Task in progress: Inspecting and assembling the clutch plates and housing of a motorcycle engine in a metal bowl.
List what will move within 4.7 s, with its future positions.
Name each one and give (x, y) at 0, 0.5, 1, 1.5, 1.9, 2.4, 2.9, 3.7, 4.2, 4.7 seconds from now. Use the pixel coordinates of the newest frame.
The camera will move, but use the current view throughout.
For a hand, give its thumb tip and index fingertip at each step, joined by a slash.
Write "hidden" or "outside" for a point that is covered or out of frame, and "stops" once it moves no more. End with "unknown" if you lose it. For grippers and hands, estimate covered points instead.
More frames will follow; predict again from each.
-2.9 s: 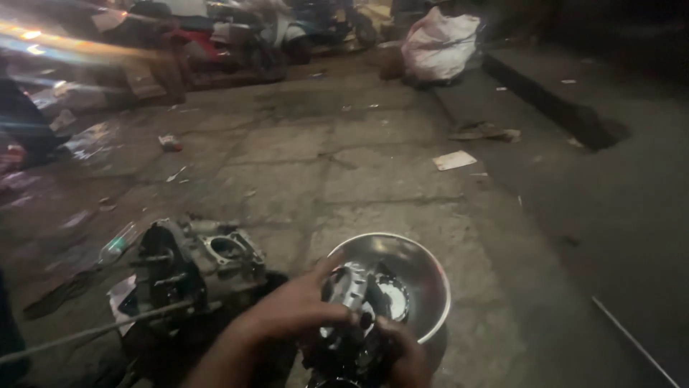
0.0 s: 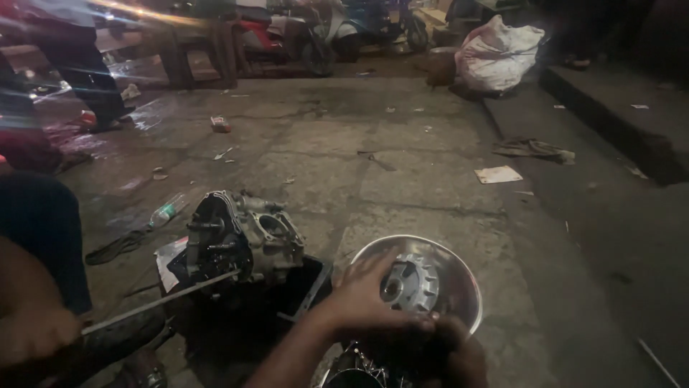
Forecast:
ribbed clutch hub with friction plates: (409, 286) (381, 271) (361, 275) (352, 266) (392, 286) (400, 307) (394, 288) (392, 293) (397, 300) (388, 318)
round metal clutch pressure plate: (415, 321) (409, 300) (403, 304) (388, 308) (405, 325) (412, 328) (401, 316) (409, 292) (415, 301) (402, 314)
left hand: (423, 332)/(390, 247) (390, 310)/(377, 232) (377, 254)/(364, 243) (368, 238)/(372, 249) (419, 307)/(396, 255) (408, 354)/(383, 269) (404, 337)/(376, 247) (428, 377)/(401, 301) unknown
right hand: (439, 373)/(430, 369) (436, 310)/(419, 300) (437, 311)/(418, 305) (424, 324)/(414, 317) (438, 309)/(423, 286) (431, 309)/(417, 296) (422, 327)/(405, 286) (397, 314)/(408, 270) (400, 332)/(421, 285) (396, 355)/(405, 292)

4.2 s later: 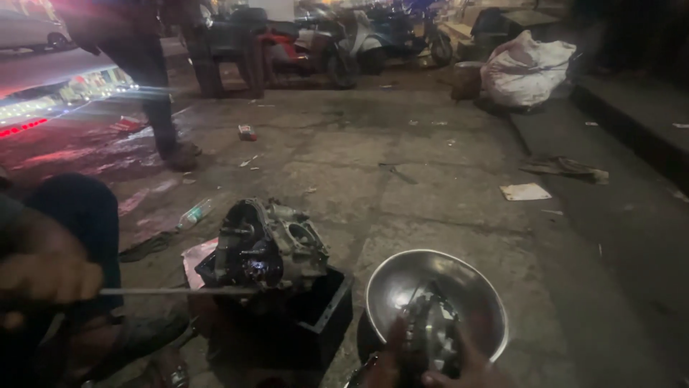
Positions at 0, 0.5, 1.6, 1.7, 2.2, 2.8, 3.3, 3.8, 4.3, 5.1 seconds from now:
ribbed clutch hub with friction plates: (422, 336) (413, 357) (430, 385) (430, 381) (429, 374) (432, 379) (428, 376) (433, 365) (429, 363) (418, 364)
round metal clutch pressure plate: (442, 338) (430, 356) (448, 384) (447, 378) (445, 371) (448, 377) (444, 377) (453, 370) (446, 366) (436, 363)
right hand: (426, 374)/(448, 320) outside/(433, 331) outside/(432, 346) outside/(439, 349) outside/(445, 332) outside/(438, 355) outside/(439, 355) outside/(448, 336) (445, 386)/(432, 337) outside/(432, 330)

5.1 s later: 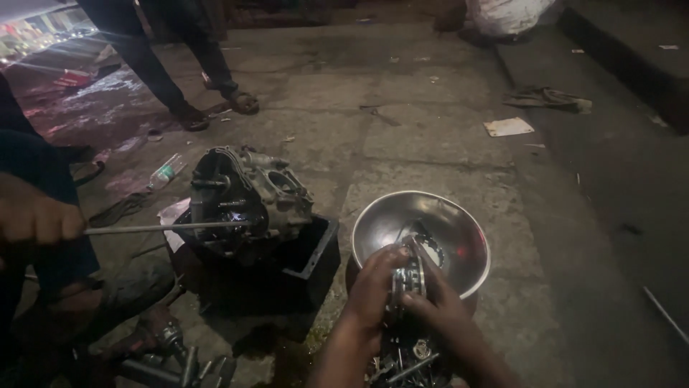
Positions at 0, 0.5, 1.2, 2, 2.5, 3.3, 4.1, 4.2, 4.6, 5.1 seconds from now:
ribbed clutch hub with friction plates: (403, 278) (393, 292) (400, 298) (402, 298) (395, 297) (403, 296) (399, 288) stops
round metal clutch pressure plate: (419, 276) (407, 288) (416, 293) (461, 270) (433, 279) (486, 337) (473, 303) stops
left hand: (399, 253)/(404, 253) (358, 268)/(404, 255) (369, 271)/(411, 263) (339, 264)/(400, 246) (354, 264)/(397, 251) (357, 261)/(389, 247) (346, 259)/(397, 251) (348, 261)/(395, 250) (353, 263)/(396, 250) (357, 265)/(398, 252)
right hand: (405, 298)/(415, 249) (392, 334)/(413, 252) (396, 337)/(414, 253) (444, 305)/(446, 238) (414, 319)/(427, 240) (466, 301)/(441, 289) (512, 317)/(450, 264) (510, 315)/(450, 252) (495, 314)/(453, 258) (487, 307)/(458, 256)

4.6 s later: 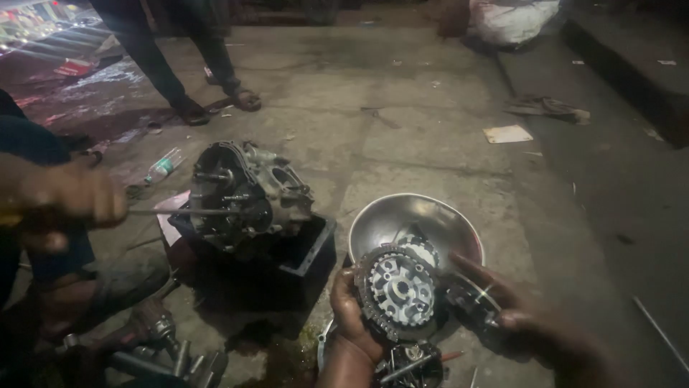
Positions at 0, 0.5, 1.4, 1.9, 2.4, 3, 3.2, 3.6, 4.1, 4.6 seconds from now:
ribbed clutch hub with friction plates: (399, 289) (403, 289) (397, 298) (393, 293) (405, 302) (405, 291) (403, 293) (406, 299) (410, 287) (406, 290)
round metal clutch pressure plate: (473, 304) (469, 303) (414, 289) (410, 288) (422, 302) (423, 291) (419, 293) (422, 299) (426, 289) (421, 290)
left hand: (353, 263)/(396, 251) (357, 265)/(398, 253) (368, 267)/(406, 261) (364, 261)/(407, 248) (403, 248)/(411, 261) (403, 264)/(408, 260) (404, 264)/(415, 267) (405, 259)/(417, 265) (402, 261)/(408, 252) (399, 261)/(399, 250)
right hand: (494, 318)/(452, 261) (486, 311)/(457, 260) (399, 340)/(415, 254) (387, 342)/(402, 245) (418, 326)/(406, 285) (410, 323)/(422, 255) (407, 322)/(419, 257) (409, 349)/(411, 259) (391, 335)/(421, 250) (398, 330)/(408, 274)

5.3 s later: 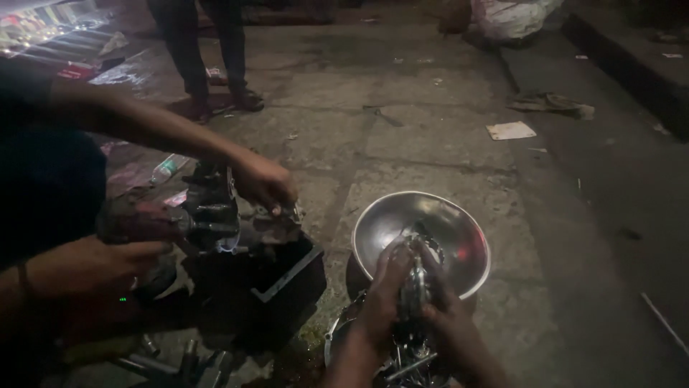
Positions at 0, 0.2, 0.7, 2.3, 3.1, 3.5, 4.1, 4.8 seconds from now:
ribbed clutch hub with friction plates: (413, 282) (410, 287) (400, 278) (409, 291) (425, 287) (426, 276) (425, 270) (415, 268)
round metal clutch pressure plate: (427, 282) (421, 287) (417, 278) (427, 291) hidden hidden (449, 280) (436, 274)
left hand: (402, 246)/(405, 233) (411, 262)/(415, 244) (393, 246)/(415, 248) (410, 259)/(406, 239) (450, 320)/(420, 262) (449, 316)/(409, 239) (444, 312)/(413, 235) (433, 294)/(401, 243)
right hand: (413, 300)/(420, 248) (428, 281)/(417, 253) (397, 306)/(409, 247) (409, 311)/(416, 265) (434, 366)/(416, 358) unknown

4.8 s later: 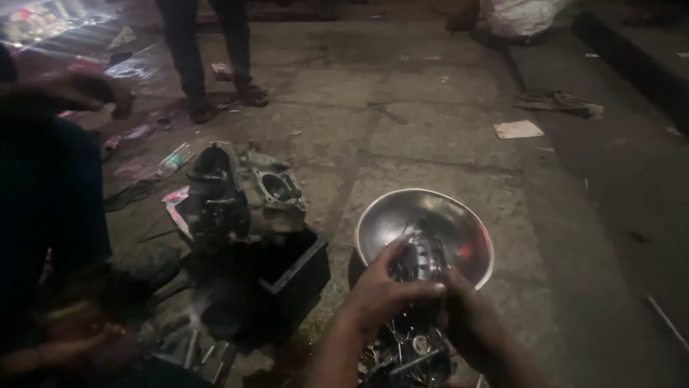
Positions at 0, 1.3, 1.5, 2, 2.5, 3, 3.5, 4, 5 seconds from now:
ribbed clutch hub with friction plates: (419, 265) (424, 273) (430, 273) (428, 271) (427, 276) (427, 272) (418, 271) (425, 268) (419, 264)
round metal clutch pressure plate: (440, 272) (447, 283) (453, 281) (450, 279) (451, 283) (450, 279) (436, 277) (445, 273) (436, 271)
left hand: (438, 292)/(405, 240) (443, 317)/(421, 237) (447, 314)/(416, 240) (446, 308)/(413, 240) (447, 318)/(416, 241) (452, 305)/(408, 233) (433, 314)/(409, 233) (436, 309)/(411, 233) (428, 271)/(411, 234)
right hand: (448, 273)/(418, 278) (460, 260)/(416, 272) (466, 260)/(421, 264) (462, 253)/(437, 243) (467, 262)/(438, 247) (455, 268)/(452, 248) (450, 272)/(426, 266) (452, 270)/(428, 264) (447, 279)/(433, 263)

